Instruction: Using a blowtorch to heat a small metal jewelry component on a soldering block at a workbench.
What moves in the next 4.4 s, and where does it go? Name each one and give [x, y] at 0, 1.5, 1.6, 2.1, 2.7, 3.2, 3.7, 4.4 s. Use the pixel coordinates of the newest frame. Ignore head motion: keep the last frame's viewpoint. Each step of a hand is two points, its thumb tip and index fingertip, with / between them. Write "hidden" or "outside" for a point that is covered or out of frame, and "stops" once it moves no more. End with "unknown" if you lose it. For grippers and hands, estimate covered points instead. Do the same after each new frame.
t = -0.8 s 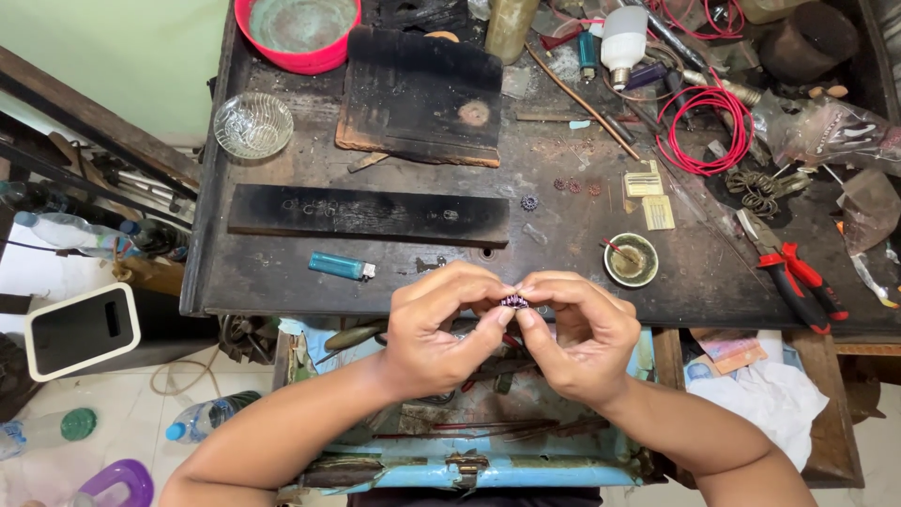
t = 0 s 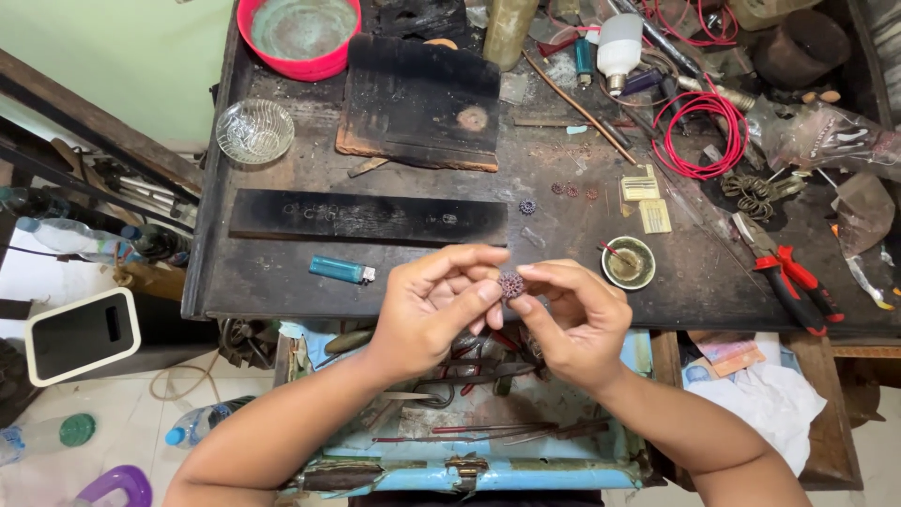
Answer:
small round metal jewelry piece: [511, 284] [551, 239] [550, 241] [547, 248] [554, 258] [547, 255] [534, 249] [530, 260]
small red-handled pliers: hidden hidden hidden hidden hidden [465, 265] [494, 293] [487, 285]
dark metal shears: [476, 372] [505, 368] [505, 369] hidden hidden [460, 413] stops
left hand: [494, 287]/[506, 259] [483, 349]/[474, 367] [479, 343]/[469, 366] [483, 348]/[474, 365] [517, 419]/[500, 400] [453, 254]/[478, 245] [508, 315]/[511, 250] [500, 308]/[486, 250]
right hand: [519, 296]/[526, 272] [544, 253]/[570, 238] [543, 254]/[569, 239] [539, 265]/[564, 248] [548, 271]/[571, 253] [545, 272]/[571, 244] [538, 264]/[552, 247] [537, 272]/[545, 260]

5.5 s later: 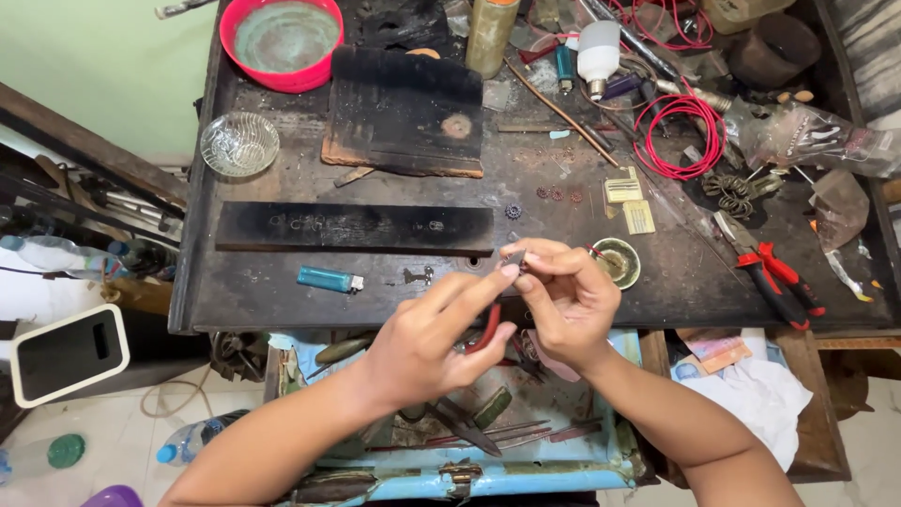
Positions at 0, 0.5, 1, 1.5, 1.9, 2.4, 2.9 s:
small red-handled pliers: [494, 300] [491, 296] [481, 296] [469, 277] [457, 271] [478, 297] [488, 298]
left hand: [516, 320]/[519, 273] [511, 316]/[513, 265] [500, 313]/[495, 256] [489, 302]/[477, 242] [486, 284]/[493, 267] [494, 308]/[501, 264] [503, 316]/[507, 264]

